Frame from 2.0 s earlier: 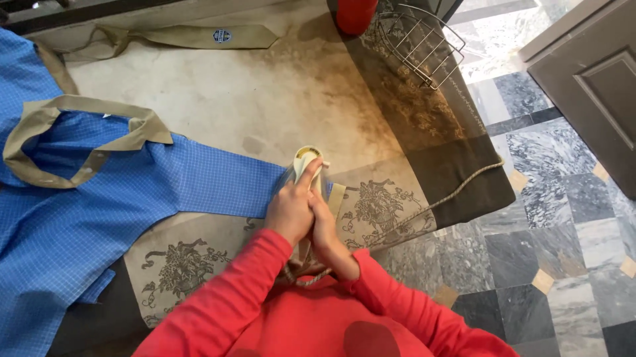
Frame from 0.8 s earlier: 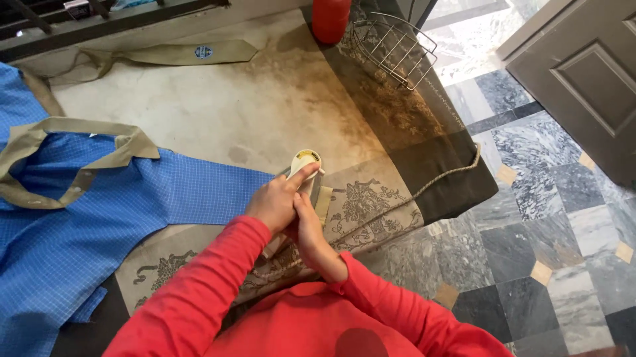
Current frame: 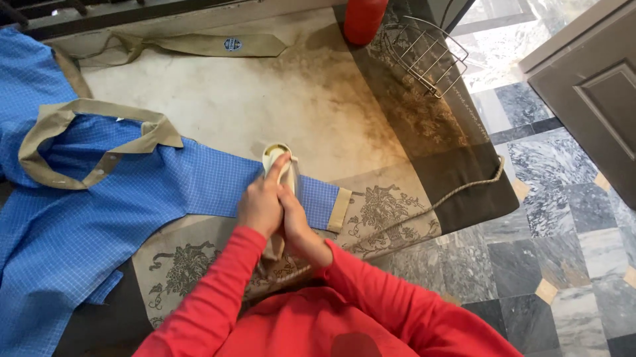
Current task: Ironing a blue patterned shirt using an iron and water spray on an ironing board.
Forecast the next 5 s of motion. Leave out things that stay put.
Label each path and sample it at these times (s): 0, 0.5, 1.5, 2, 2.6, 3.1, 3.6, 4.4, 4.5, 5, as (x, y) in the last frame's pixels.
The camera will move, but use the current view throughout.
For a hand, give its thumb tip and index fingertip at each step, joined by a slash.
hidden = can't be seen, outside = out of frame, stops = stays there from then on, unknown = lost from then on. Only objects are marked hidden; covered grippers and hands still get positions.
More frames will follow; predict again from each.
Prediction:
clothes iron with cream handle: (277, 201) (265, 194) (220, 185) (244, 185) (332, 127) (406, 149) stops
blue checked shirt with khaki collar and cuffs: (91, 206) (91, 206) (91, 206) (91, 206) (91, 206) (87, 211) (81, 215) (134, 178) (133, 186) (142, 184)
left hand: (278, 186)/(289, 154) (260, 180)/(268, 146) (205, 167)/(205, 136) (240, 168)/(231, 136) (331, 79)/(328, 101) (304, 162)/(291, 135) (94, 237)/(89, 241) (195, 197)/(194, 182) (216, 243)/(215, 230) (241, 246)/(237, 227)
right hand: (278, 184)/(270, 192) (263, 175)/(256, 183) (204, 162)/(203, 172) (232, 166)/(232, 179) (344, 125)/(352, 103) (337, 237)/(323, 217) (321, 214)/(317, 206) (355, 198)/(360, 189) (355, 210)/(362, 185) (336, 227)/(341, 197)

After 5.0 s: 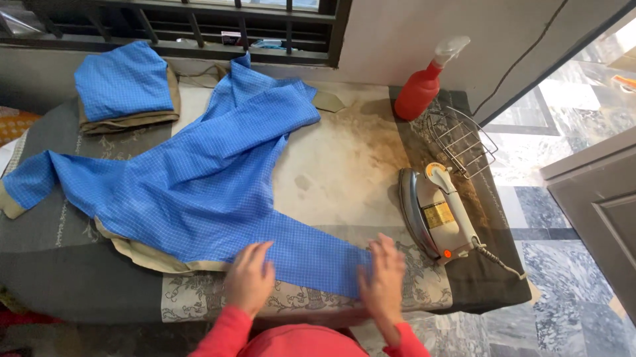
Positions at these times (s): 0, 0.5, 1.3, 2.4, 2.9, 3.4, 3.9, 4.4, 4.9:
clothes iron with cream handle: (436, 214) (436, 214) (436, 214) (392, 270) (390, 246) (385, 252) (361, 255) (318, 245) (281, 239)
left hand: (270, 262)/(272, 243) (273, 189)/(259, 172) (295, 235)/(285, 206) (365, 252)/(379, 218) (386, 240)/(396, 221) (373, 251)/(382, 229) (272, 200)/(280, 193) (271, 186)/(274, 187) (256, 194)/(265, 177)
right hand: (358, 269)/(370, 241) (382, 262)/(384, 244) (355, 258)/(371, 233) (394, 269)/(392, 253) (406, 249)/(404, 227) (391, 254)/(391, 243) (371, 258)/(371, 249) (304, 240)/(312, 229) (270, 207)/(270, 225)

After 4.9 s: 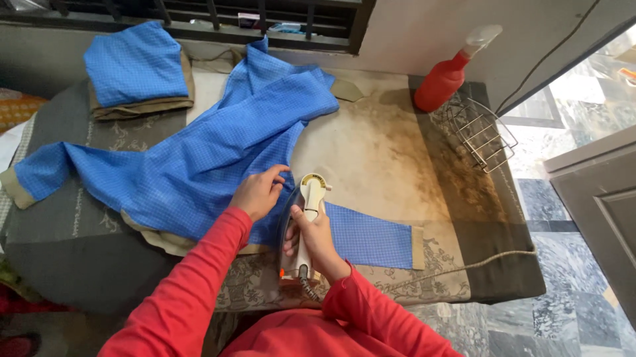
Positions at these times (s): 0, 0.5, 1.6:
clothes iron with cream handle: (304, 235) (298, 243) (337, 237)
left hand: (278, 188)/(287, 171) (271, 195)/(280, 181) (344, 211)/(341, 213)
right hand: (297, 203)/(295, 221) (291, 218)/(294, 221) (336, 218)/(333, 209)

